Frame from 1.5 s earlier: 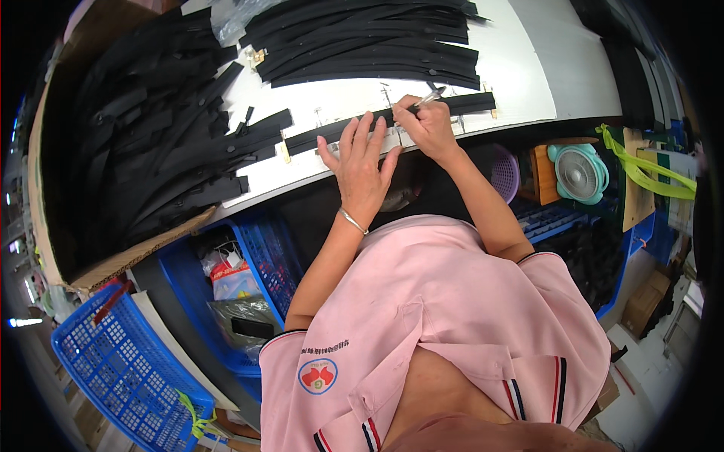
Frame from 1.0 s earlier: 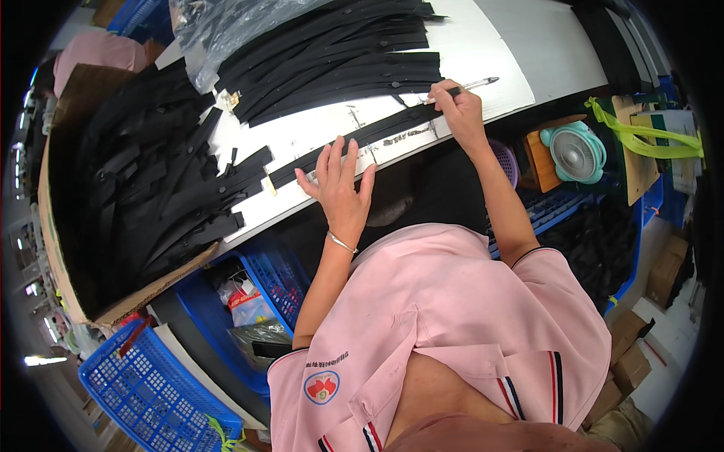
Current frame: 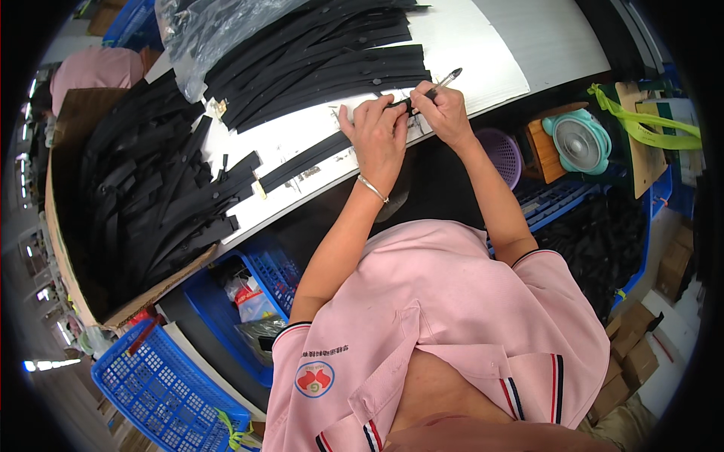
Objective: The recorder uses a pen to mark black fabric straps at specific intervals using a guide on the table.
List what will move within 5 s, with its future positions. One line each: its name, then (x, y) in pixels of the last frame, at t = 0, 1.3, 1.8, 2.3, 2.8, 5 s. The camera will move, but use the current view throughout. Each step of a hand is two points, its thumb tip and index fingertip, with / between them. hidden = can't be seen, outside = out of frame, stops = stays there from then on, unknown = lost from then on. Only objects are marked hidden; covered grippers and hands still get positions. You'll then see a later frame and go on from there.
pen with black grip: (436, 89) (462, 88) (421, 137) (459, 137) (460, 135) (381, 105)
black zipper strap: (348, 138) (348, 86) stops
black zipper strap: hidden (196, 212) (287, 162) (338, 135) (334, 139) (341, 136)
left hand: (405, 117)/(403, 110) (240, 186)/(237, 173) (373, 144)/(364, 125) (355, 168)/(319, 144) (328, 183)/(282, 168) (328, 180)/(285, 164)
right hand: (412, 94)/(415, 100) (428, 85)/(424, 91) (392, 114)/(386, 94) (440, 112)/(432, 90) (440, 103)/(429, 84) (353, 115)/(362, 121)

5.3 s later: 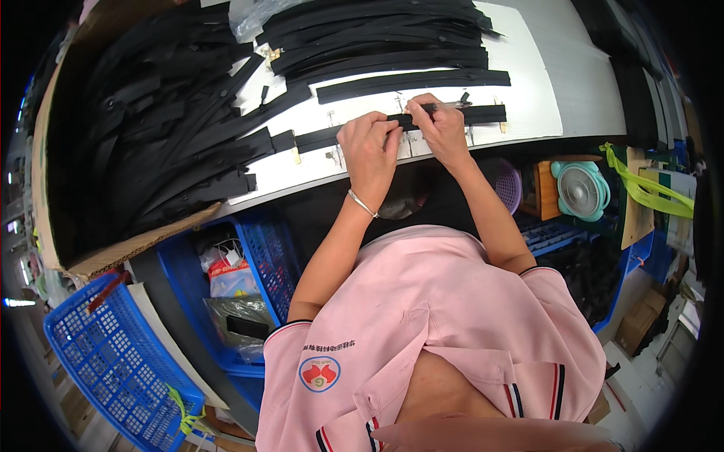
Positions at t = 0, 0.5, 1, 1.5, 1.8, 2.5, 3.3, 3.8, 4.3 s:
pen with black grip: (441, 107) (434, 107) (501, 101) (486, 103) (488, 105) (500, 120) (473, 120) (496, 151) (502, 154)
black zipper strap: (402, 121) (403, 122) (415, 119) (404, 124) (405, 123) (406, 120) (391, 82) stops
black zipper strap: (238, 125) (238, 125) (238, 125) (238, 125) (238, 125) (238, 125) (343, 131) (402, 130) (400, 128)
left hand: (400, 132)/(394, 125) (398, 132)/(394, 127) (411, 132)/(408, 124) (455, 122)/(458, 116) (456, 121)/(457, 115) (303, 112)/(301, 90) (416, 112)/(414, 104) (403, 129)/(409, 115) (350, 160)/(330, 137)
right hand: (411, 104)/(413, 112) (413, 116)/(417, 124) (477, 97)/(471, 102) (466, 100)/(464, 106) (470, 106)/(467, 111) (469, 101)/(470, 95) (456, 99)/(465, 91) (481, 136)/(488, 121) (487, 133)/(490, 123)

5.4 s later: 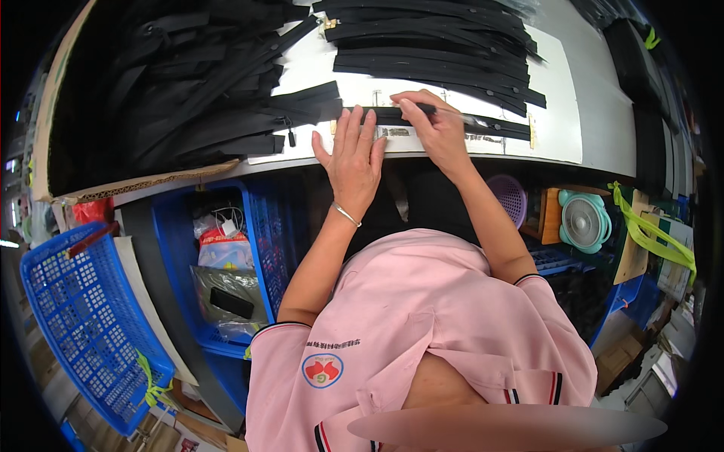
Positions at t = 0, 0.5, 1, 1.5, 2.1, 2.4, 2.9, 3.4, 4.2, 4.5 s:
pen with black grip: (447, 114) (417, 106) (412, 107) (472, 111) (475, 111) (477, 114) (491, 115) (533, 121) (526, 123) (518, 120)
black zipper strap: (439, 119) (436, 117) (438, 118) (437, 119) (440, 118) (444, 118) (448, 118) (458, 118) (453, 120) (446, 119)
left hand: (381, 141)/(371, 115) (383, 142)/(372, 115) (381, 140)/(371, 117) (375, 141)/(368, 118) (415, 133)/(416, 113) (432, 123)/(433, 117) (429, 124)/(429, 120) (445, 127)/(446, 119) (487, 131)/(490, 123) (488, 129)/(490, 120)
right hand: (405, 104)/(396, 94) (387, 108)/(386, 106) (384, 116)/(383, 119) (448, 105)/(444, 110) (450, 105)/(451, 111) (453, 108)/(451, 112) (464, 117)/(459, 125) (514, 112)/(507, 116) (507, 115)/(503, 121) (502, 119)/(499, 124)

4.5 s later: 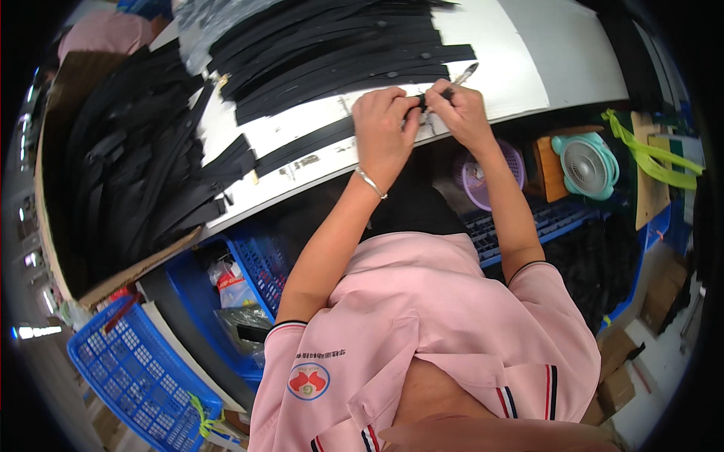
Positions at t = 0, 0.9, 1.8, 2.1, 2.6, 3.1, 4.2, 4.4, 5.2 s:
pen with black grip: (450, 88) (440, 95) (437, 98) (439, 98) (432, 161) (466, 147) (467, 148) (466, 150) (334, 121)
black zipper strap: (353, 127) (330, 93) stops
black zipper strap: (181, 145) (181, 145) (181, 153) (165, 178) (302, 152) (343, 131) (343, 136) (340, 129) (341, 129)
left hand: (417, 113)/(414, 103) (360, 113)/(358, 97) (206, 113)/(204, 105) (204, 120)/(209, 111) (379, 119)/(380, 110) (288, 153)/(257, 127) (329, 185)/(296, 155) (323, 176)/(292, 145) (319, 175)/(290, 148)
right hand: (429, 95)/(431, 100) (420, 88)/(416, 70) (422, 89)/(416, 68) (422, 88)/(416, 68) (420, 131)/(411, 111) (457, 116)/(450, 99) (460, 115)/(457, 97) (459, 118)/(458, 100) (298, 132)/(296, 128)

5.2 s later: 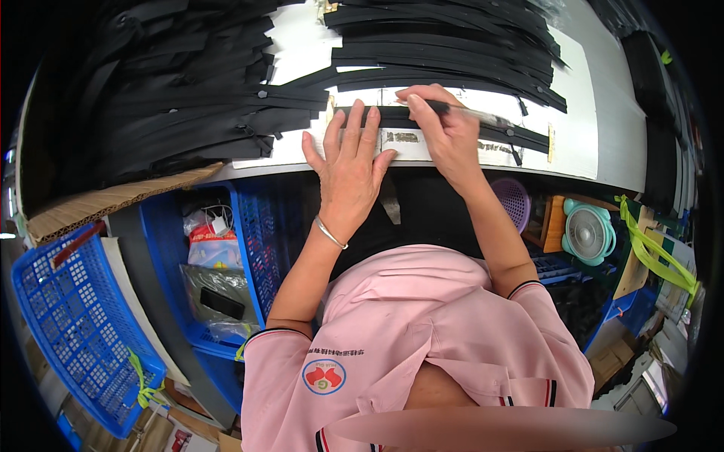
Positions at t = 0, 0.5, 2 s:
pen with black grip: (452, 111) (429, 104) (497, 109)
right hand: (409, 102)/(403, 96) (392, 105)/(395, 113) (470, 103)/(465, 109)

